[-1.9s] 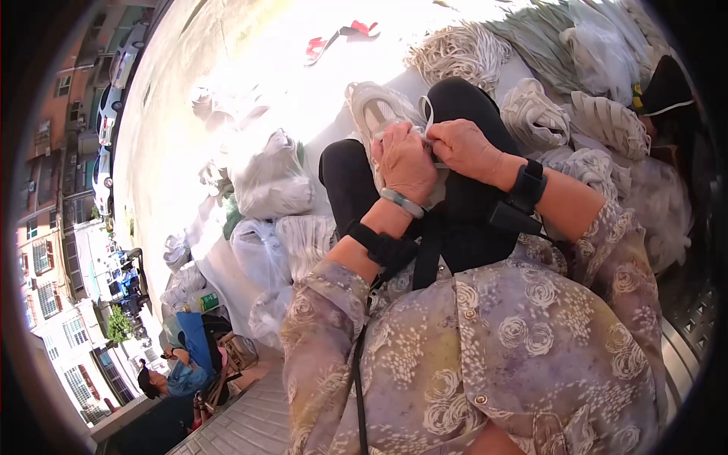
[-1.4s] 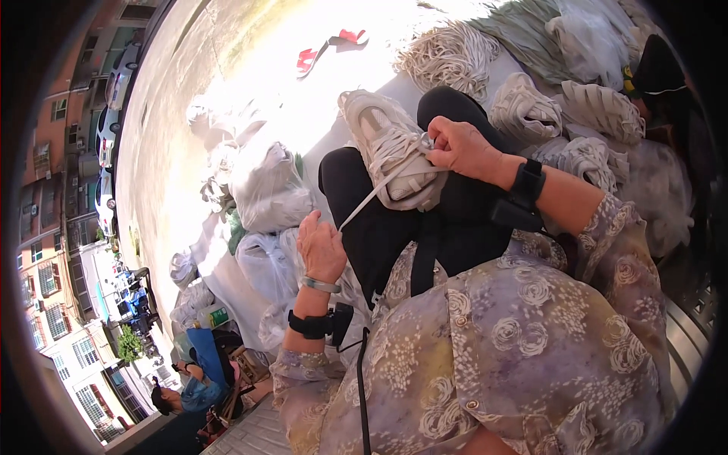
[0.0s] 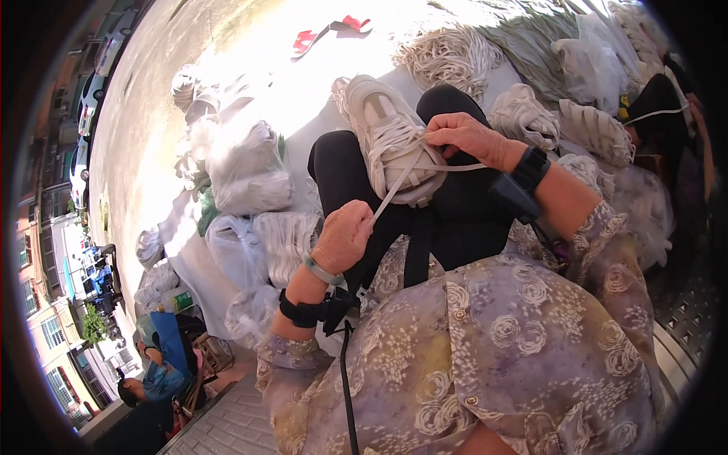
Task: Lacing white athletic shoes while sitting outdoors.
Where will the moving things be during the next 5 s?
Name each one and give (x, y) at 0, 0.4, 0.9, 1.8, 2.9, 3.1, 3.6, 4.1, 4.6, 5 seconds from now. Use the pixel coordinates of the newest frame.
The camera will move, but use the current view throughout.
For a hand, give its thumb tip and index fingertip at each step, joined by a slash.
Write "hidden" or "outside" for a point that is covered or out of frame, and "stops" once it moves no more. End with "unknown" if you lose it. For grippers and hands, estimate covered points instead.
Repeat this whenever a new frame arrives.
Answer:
stack of laced white shoe uppers: (394, 140) (391, 141) (393, 142) (390, 128) (386, 125) (386, 122) (396, 137) stops
white shoelace: (406, 162) (405, 161) (405, 155) (403, 141) (396, 138) (393, 135) (404, 149) (408, 147) (402, 151) (401, 152)
left hand: (368, 218)/(364, 221) (358, 217)/(357, 222) (320, 213)/(317, 207) (389, 157)/(392, 139) (393, 156)/(388, 148) (388, 149)/(385, 141) (370, 153)/(367, 151) (391, 175)/(386, 177) (368, 166)/(369, 169) (366, 192)/(359, 183)
right hand: (429, 135)/(431, 144) (434, 129)/(428, 132) (511, 139)/(508, 130) (427, 145)/(419, 135) (414, 153)/(417, 149) (407, 151)/(411, 150) (428, 140)/(439, 146) (430, 134)/(440, 141) (429, 128)/(427, 132) (453, 154)/(458, 153)

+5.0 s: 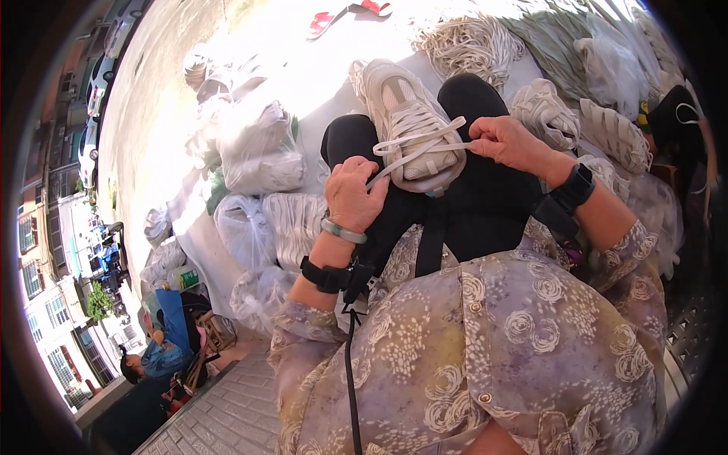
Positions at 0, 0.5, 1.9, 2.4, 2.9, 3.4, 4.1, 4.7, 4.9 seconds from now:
white shoelace: (420, 140) (423, 140) (425, 135) (418, 134) (416, 132) (418, 132) (418, 130) stops
left hand: (381, 178)/(374, 168) (364, 192)/(360, 194) (425, 185)/(431, 168) (419, 185)/(425, 150) (422, 182)/(424, 154) (308, 138)/(319, 142) (387, 153)/(386, 152) (388, 142)/(387, 142) (396, 144)/(391, 141)
right hand: (473, 145)/(478, 145) (511, 139)/(517, 144) (454, 127)/(459, 136) (456, 135)/(458, 136) (450, 133)/(450, 132) (451, 134)/(454, 133) (453, 137)/(464, 138) (456, 131)/(465, 134) (456, 135)/(470, 138)

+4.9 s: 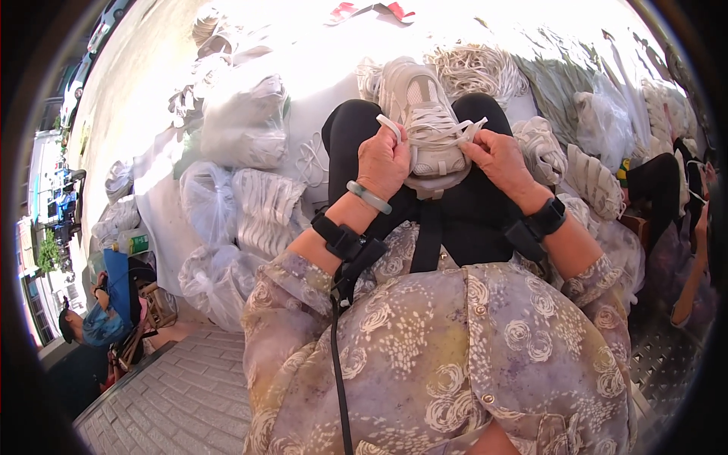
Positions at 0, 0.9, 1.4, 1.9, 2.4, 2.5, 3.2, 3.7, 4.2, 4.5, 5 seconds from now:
stack of laced white shoe uppers: (428, 123) (417, 110) (425, 125) (421, 112) (422, 108) (422, 108) (423, 132) stops
white shoelace: (432, 127) (426, 124) (436, 136) (432, 124) (433, 121) (433, 120) (427, 143) (422, 142) (432, 144) (429, 140) (447, 130)
left hand: (406, 140)/(402, 135) (407, 162)/(403, 152) (404, 165)/(406, 150) (449, 159)/(449, 153) (454, 152)/(449, 146) (454, 149)/(447, 143) (388, 183)/(385, 182) (389, 182)/(383, 183) (395, 157)/(393, 152) (346, 141)/(348, 142) (336, 162)/(339, 164)
right hand: (465, 145)/(476, 151) (419, 156)/(423, 155) (479, 179)/(486, 177) (463, 157)/(475, 155) (463, 151)/(465, 152) (465, 148)/(463, 151) (459, 159)/(463, 147) (461, 138)/(457, 141) (474, 138)/(467, 135) (465, 136)/(459, 133) (470, 144)/(459, 124)

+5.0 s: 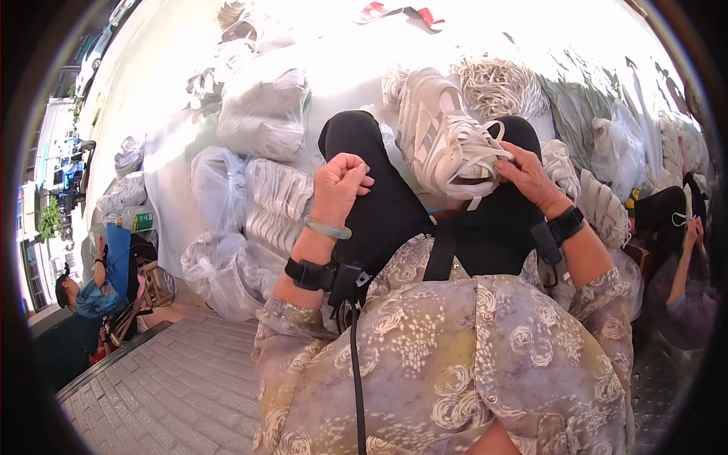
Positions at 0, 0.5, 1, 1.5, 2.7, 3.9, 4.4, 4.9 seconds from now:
stack of laced white shoe uppers: (452, 139) (461, 131) (471, 136) (454, 135) (464, 135) (471, 128) (554, 86) (482, 36)
stack of unlaced white shoe uppers: hidden (412, 127) (416, 122) (409, 118) (411, 121) (418, 121) (443, 126) (448, 125)
white shoelace: (475, 146) (483, 121) (497, 137) (461, 135) (485, 126) (490, 107) (594, 74) (497, 19)
left hand: (364, 164)/(366, 166) (428, 177)/(417, 155) (436, 171)/(425, 152) (426, 145)/(421, 146) (421, 145)/(421, 145) (431, 138)/(420, 141) (418, 142)/(409, 142) (457, 158)/(431, 128)
right hand: (496, 162)/(487, 141) (517, 131)/(512, 147) (528, 158)/(522, 158) (495, 170)/(493, 132) (508, 145)/(498, 126) (506, 143)/(503, 130) (589, 127)/(578, 113) (516, 48)/(513, 42)

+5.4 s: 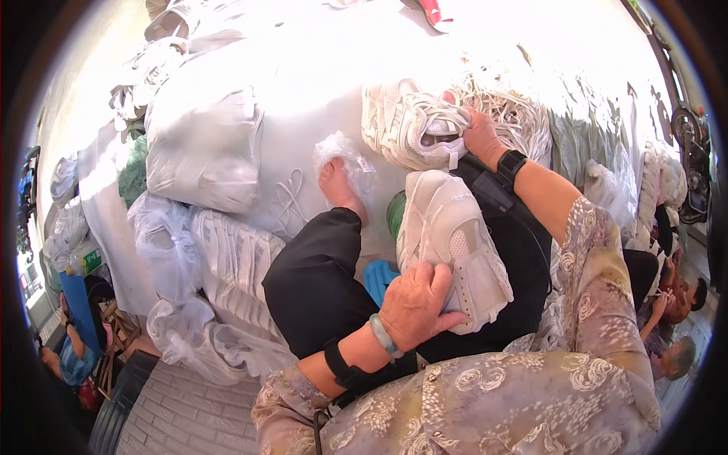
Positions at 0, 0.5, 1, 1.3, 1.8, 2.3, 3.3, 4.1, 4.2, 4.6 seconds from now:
stack of laced white shoe uppers: (421, 127) (399, 120) (402, 117) (411, 119) stops
stack of unlaced white shoe uppers: (455, 248) (449, 242) (451, 247) (451, 251) (444, 250) (440, 246) (460, 267) (452, 263) (449, 262) (451, 255)
white shoelace: (436, 114) (410, 108) stops
left hand: (462, 319)/(443, 273) (462, 320)/(441, 273) (452, 312)/(431, 264) (445, 308)/(428, 262) (431, 310)/(436, 270) (402, 288)/(420, 256) (407, 300)/(424, 269) (413, 308)/(429, 279) (416, 307)/(429, 278) (371, 267)/(367, 258)
right hand: (459, 125)/(453, 114) (433, 117)/(435, 105) (434, 126)/(432, 117) (463, 131)/(463, 125) (478, 290)/(481, 273) (475, 196)/(464, 198) (474, 340)/(475, 325) (573, 335)/(570, 334) (572, 333)/(569, 332) (550, 235)/(545, 236)

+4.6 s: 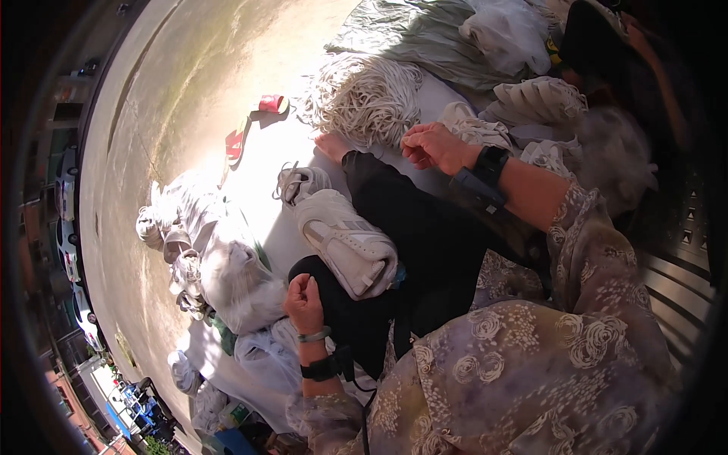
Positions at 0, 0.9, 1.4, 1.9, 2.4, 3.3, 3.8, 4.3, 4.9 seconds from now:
white shoelace: hidden (394, 114) (370, 121) (419, 225) (384, 229) (383, 259) (387, 246) (391, 255) (376, 251)
left hand: (312, 279)/(308, 276) (326, 282)/(316, 276) (328, 270)/(320, 268) (391, 312)/(368, 278) (349, 318)/(350, 312) (372, 294)/(367, 288) (385, 275)/(382, 273) (384, 276)/(382, 273) (367, 276)/(366, 275)
right hand: (407, 140)/(406, 144) (401, 115)/(407, 116) (386, 125)/(390, 127) (374, 372)/(383, 353) (376, 127)/(360, 95) (383, 221)/(383, 204) (391, 245)/(391, 231) (390, 249)/(382, 234) (393, 223)/(390, 221)

